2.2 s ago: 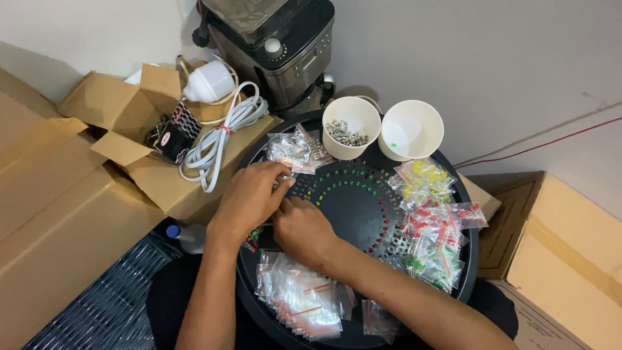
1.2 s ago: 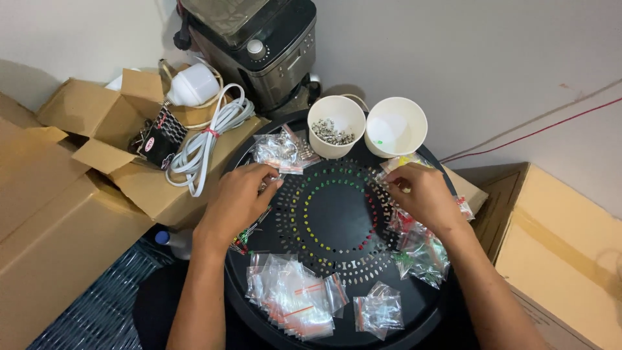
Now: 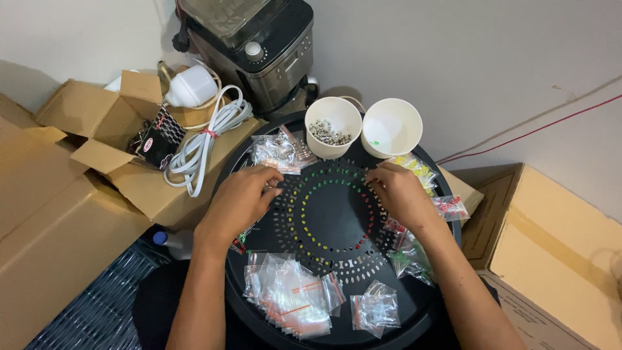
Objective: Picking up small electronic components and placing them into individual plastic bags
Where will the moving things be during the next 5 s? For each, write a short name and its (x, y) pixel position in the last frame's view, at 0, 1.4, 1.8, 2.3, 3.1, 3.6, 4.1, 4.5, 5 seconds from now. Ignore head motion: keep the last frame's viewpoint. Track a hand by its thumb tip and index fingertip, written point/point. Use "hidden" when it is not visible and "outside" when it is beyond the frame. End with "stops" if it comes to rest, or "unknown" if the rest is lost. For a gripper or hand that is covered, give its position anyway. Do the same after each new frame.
small LED: hidden hidden hidden (274, 208) (380, 191) hidden hidden hidden hidden
left hand: (276, 191)/(281, 183) (268, 188)/(272, 183) (261, 178)/(263, 171) (266, 175)/(267, 171) (271, 180)/(272, 173) (245, 172)/(256, 163) (242, 201)/(245, 202) stops
right hand: (374, 184)/(367, 178) (294, 213)/(287, 215) (268, 204)/(265, 206) (287, 210)/(280, 208) (388, 193)/(381, 191) (365, 194)/(359, 191) (260, 198)/(255, 194) (254, 197)/(250, 191) (255, 196)/(255, 192)

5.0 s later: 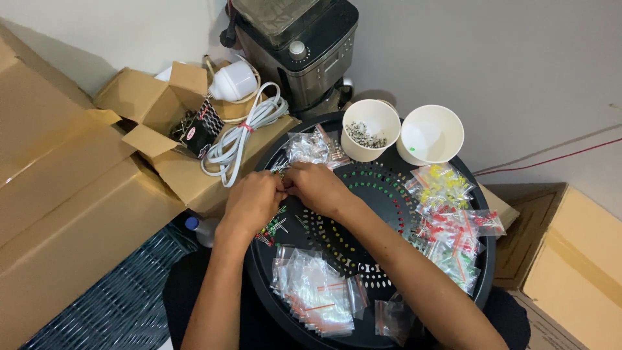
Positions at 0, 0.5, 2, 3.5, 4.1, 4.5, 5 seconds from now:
small clear zip bag: (358, 294) (358, 294) (358, 294) (371, 292) (377, 270) stops
small stack of clear zip bags: (394, 319) (394, 319) (394, 319) (402, 319) (404, 318) stops
small LED: (284, 182) (321, 174) (414, 203) hidden hidden hidden hidden
left hand: (281, 194)/(282, 192) (284, 195)/(285, 183) (312, 213)/(298, 222) (307, 188)/(311, 182) (302, 176)/(307, 170) (301, 170)/(306, 166) (334, 204)/(335, 201)
right hand: (290, 190)/(290, 186) (320, 179)/(326, 175) (422, 210)/(417, 200) (328, 247)/(325, 239) (274, 239)/(272, 236) (278, 231)/(277, 230) (343, 210)/(342, 195)

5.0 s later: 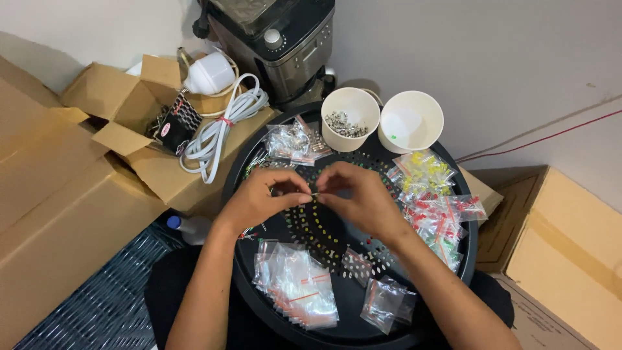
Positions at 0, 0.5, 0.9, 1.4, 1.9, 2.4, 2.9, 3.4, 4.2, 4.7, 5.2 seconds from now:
small LED: (314, 194) (404, 187) (404, 200) (403, 201) hidden hidden hidden hidden hidden hidden hidden
small LED: hidden hidden hidden hidden hidden (253, 230) (321, 217) (398, 202) (395, 213) hidden hidden
left hand: (311, 197)/(312, 194) (323, 200)/(326, 192) (325, 200)/(323, 197) (320, 198)/(319, 195) (312, 178)/(312, 176) (300, 166)/(301, 165) (303, 174)/(311, 178) (356, 205)/(360, 196) (352, 204)/(356, 195) (336, 205)/(341, 192) (278, 200)/(280, 199)
right hand: (321, 202)/(318, 187) (409, 193)/(407, 182) (412, 205)/(404, 195) (410, 204)/(403, 197) (338, 217)/(336, 214) (259, 229)/(262, 226) (299, 216)/(302, 212) (405, 208)/(402, 199) (403, 220)/(397, 215) (420, 222)/(417, 216) (409, 212)/(406, 208)

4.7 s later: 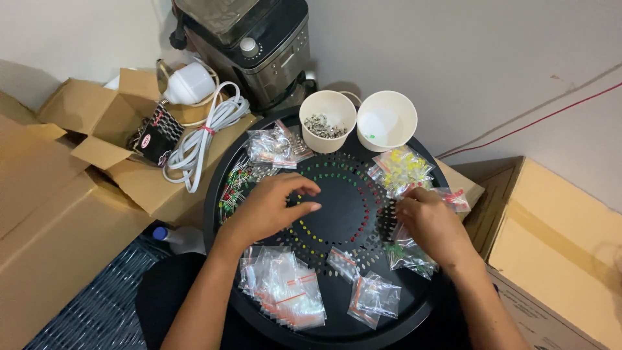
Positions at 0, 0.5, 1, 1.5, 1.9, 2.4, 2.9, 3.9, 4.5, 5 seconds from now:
small LED: hidden hidden hidden (281, 237) (319, 236) (388, 189) hidden hidden hidden hidden
left hand: (315, 206)/(320, 192) (260, 204)/(262, 203) (227, 230)/(222, 238) (268, 245)/(272, 245) (318, 239)/(316, 239) (311, 222)/(317, 212) (312, 224)/(318, 212) (310, 224)/(315, 212) (300, 217)/(303, 204) (247, 213)/(251, 207)
right hand: (402, 217)/(398, 211) (390, 209)/(386, 204) (354, 221)/(354, 214) (313, 245)/(311, 229) (326, 242)/(323, 239) (403, 193)/(389, 186) (399, 200)/(380, 192) (386, 220)/(379, 206) (386, 222)/(382, 214) (385, 227)/(382, 219)

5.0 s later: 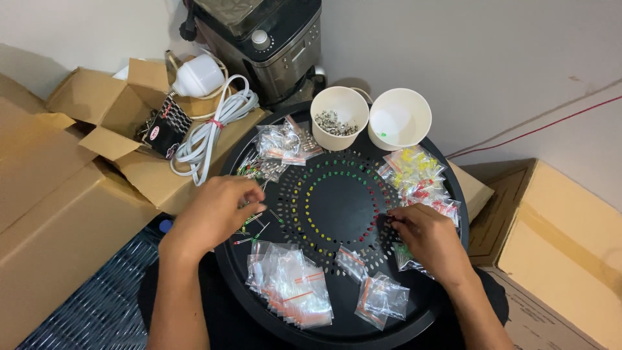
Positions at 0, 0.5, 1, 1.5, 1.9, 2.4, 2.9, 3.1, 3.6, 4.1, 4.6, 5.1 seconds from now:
small LED: hidden hidden (265, 226) (347, 239) (392, 225) (383, 226) hidden hidden hidden hidden hidden hidden
small LED: hidden hidden hidden hidden hidden hidden hidden hidden hidden (282, 196) (362, 229) (388, 226)
left hand: (257, 209)/(261, 202) (231, 229)/(234, 240) (249, 230)/(246, 241) (348, 231)/(349, 234) (300, 204)/(300, 199) (258, 188)/(255, 178) (221, 194)/(230, 200) (234, 193)/(233, 194) (228, 190)/(228, 192) (274, 192)/(280, 193) (346, 237)/(347, 218) (300, 201)/(299, 189)
right hand: (396, 226)/(393, 218) (408, 215)/(408, 210) (407, 217)/(406, 212) (349, 246)/(352, 239) (400, 230)/(395, 224) (390, 231)/(385, 222) (386, 235)/(383, 227) (386, 237)/(384, 227) (392, 236)/(391, 229) (382, 236)/(380, 225) (369, 236)/(366, 226) (395, 235)/(391, 227)

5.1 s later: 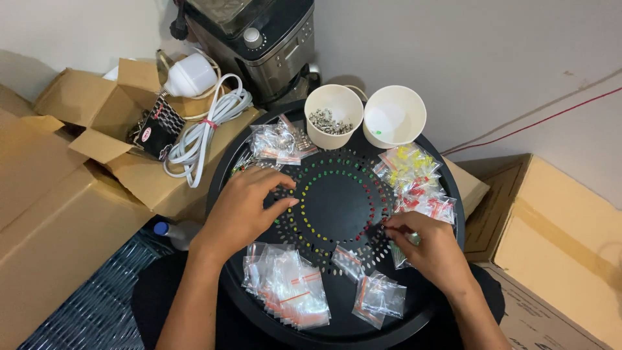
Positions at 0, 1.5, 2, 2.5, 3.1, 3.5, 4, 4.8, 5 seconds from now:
left hand: (295, 201)/(293, 189) (278, 192)/(275, 182) (275, 191)/(271, 180) (273, 192)/(275, 179) (255, 186)/(259, 176) (236, 200)/(241, 205) (245, 204)/(246, 206) (248, 211)/(241, 215) (246, 212)/(238, 213)
right hand: (391, 233)/(387, 225) (392, 227)/(390, 219) (390, 228)/(387, 221) (384, 225)/(388, 222) (388, 234)/(390, 231) (393, 228)/(395, 230) (392, 229)/(398, 229) stops

